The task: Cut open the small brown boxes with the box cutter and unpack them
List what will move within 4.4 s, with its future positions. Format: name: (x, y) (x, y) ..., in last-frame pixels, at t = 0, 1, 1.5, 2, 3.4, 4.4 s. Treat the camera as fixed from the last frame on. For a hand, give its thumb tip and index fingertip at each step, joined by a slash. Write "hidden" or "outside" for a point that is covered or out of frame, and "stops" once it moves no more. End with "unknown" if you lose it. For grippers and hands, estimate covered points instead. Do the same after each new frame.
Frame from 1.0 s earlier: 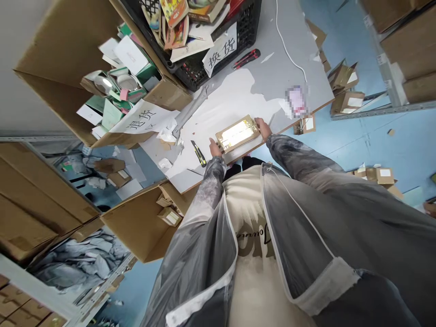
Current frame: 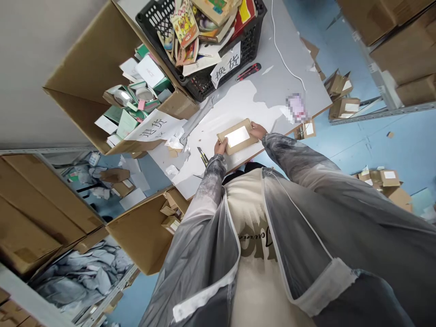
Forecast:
small brown cardboard box: (238, 138) (234, 143) (235, 141) (244, 152) (238, 150) (238, 146)
yellow and black box cutter: (204, 157) (204, 157) (204, 157) (204, 157) (204, 157) (222, 151)
left hand: (228, 137)/(225, 138) (216, 145)/(218, 143) (210, 159)/(205, 160) (234, 153)/(231, 153) (233, 163)/(224, 151) (222, 156)/(222, 152)
right hand: (244, 131)/(247, 125) (242, 140)/(245, 132) (245, 139)/(247, 134) (258, 155)/(257, 153) (245, 150)/(251, 140) (244, 146)/(248, 139)

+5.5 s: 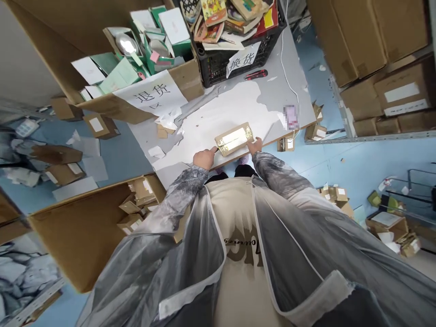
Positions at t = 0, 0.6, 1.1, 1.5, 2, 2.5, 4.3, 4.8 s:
small brown cardboard box: hidden (229, 140) (231, 135) (232, 134) (232, 133) (232, 134) (232, 130) (225, 126)
yellow and black box cutter: (213, 151) (216, 153) (213, 156) (211, 145) (212, 144) (212, 150) hidden (203, 148)
left hand: (213, 155)/(214, 152) (217, 157)/(215, 152) (213, 160)/(210, 154) (210, 146)/(210, 141) (214, 144)/(212, 138) (212, 153)/(211, 145) unknown

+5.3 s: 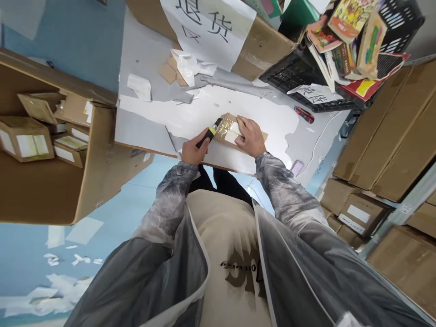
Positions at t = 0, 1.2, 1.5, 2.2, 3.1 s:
yellow and black box cutter: (209, 134) (204, 140) (206, 141) (208, 142) (213, 141)
left hand: (210, 137)/(208, 128) (203, 143)/(204, 133) (203, 145)/(202, 135) (206, 147)/(203, 137) (214, 147)/(210, 135)
right hand: (237, 136)/(232, 117) (233, 129)/(237, 117) (231, 139)/(233, 123) (235, 145)/(237, 128) (233, 144)/(240, 130)

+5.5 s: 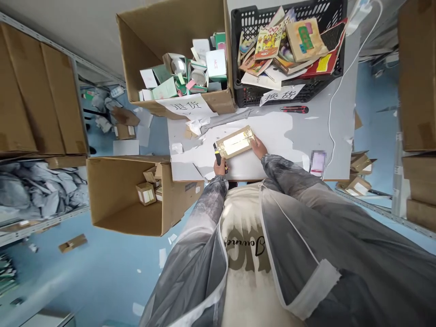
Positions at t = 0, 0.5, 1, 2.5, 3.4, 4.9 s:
small brown cardboard box: (236, 144) (241, 154) (245, 157) (254, 163) (247, 167) (254, 160)
yellow and black box cutter: (217, 154) (215, 157) (222, 163) (250, 163) (231, 176) (233, 181)
left hand: (225, 153)/(223, 160) (223, 153)/(224, 162) (230, 161)/(228, 168) (246, 169)/(252, 159) (226, 180)/(229, 171) (232, 185)/(232, 176)
right hand: (249, 138)/(248, 134) (261, 140)/(260, 152) (272, 147)/(262, 155) (259, 165)/(263, 158) (251, 167)/(246, 156) (249, 160)/(253, 159)

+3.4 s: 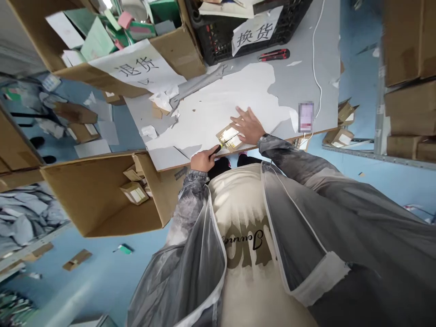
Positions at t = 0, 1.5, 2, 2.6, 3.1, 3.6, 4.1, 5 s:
small brown cardboard box: (233, 136) (239, 127) (240, 123) (221, 120) (213, 113) (213, 119) (209, 118) (213, 125)
yellow and black box cutter: (218, 150) (222, 155) (217, 148) (213, 144) (190, 128) (191, 134) (194, 134) (201, 143)
left hand: (214, 156)/(215, 145) (222, 160)/(220, 151) (218, 152)/(216, 145) (222, 145)/(207, 139) (197, 125)/(185, 127) (189, 136)/(190, 129) (192, 138)/(193, 132) (198, 146)/(199, 140)
right hand: (238, 135)/(230, 124) (234, 128)/(239, 127) (242, 136)/(243, 125) (228, 126)/(237, 127) (212, 123)/(211, 122) (208, 122)/(197, 111) (204, 120)/(195, 110) (200, 113)/(202, 108)

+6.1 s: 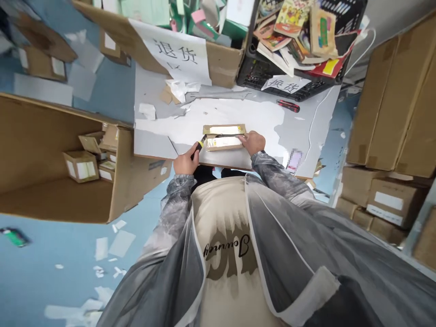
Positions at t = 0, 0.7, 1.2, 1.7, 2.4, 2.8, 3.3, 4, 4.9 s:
small brown cardboard box: (225, 137) (221, 143) (220, 149) (222, 147) (223, 140) (221, 136) (221, 132) (214, 129) (217, 136)
yellow and black box cutter: (198, 147) (200, 146) (201, 148) (196, 144) (187, 150) (178, 146) (187, 141) (182, 147) (185, 133)
left hand: (197, 152)/(192, 144) (199, 149)/(195, 141) (201, 150)/(196, 142) (197, 145)/(195, 139) (188, 152)/(190, 145) (175, 148)/(177, 144) (188, 144)/(190, 138) (181, 148)/(187, 144) (204, 137)/(201, 130)
right hand: (237, 134)/(245, 139) (231, 159)/(230, 157) (229, 162)/(227, 164) (212, 157)/(210, 147) (221, 155)/(216, 152) (218, 150)/(214, 142) (218, 149)/(216, 140) (216, 146)/(217, 143) (234, 144)/(236, 137)

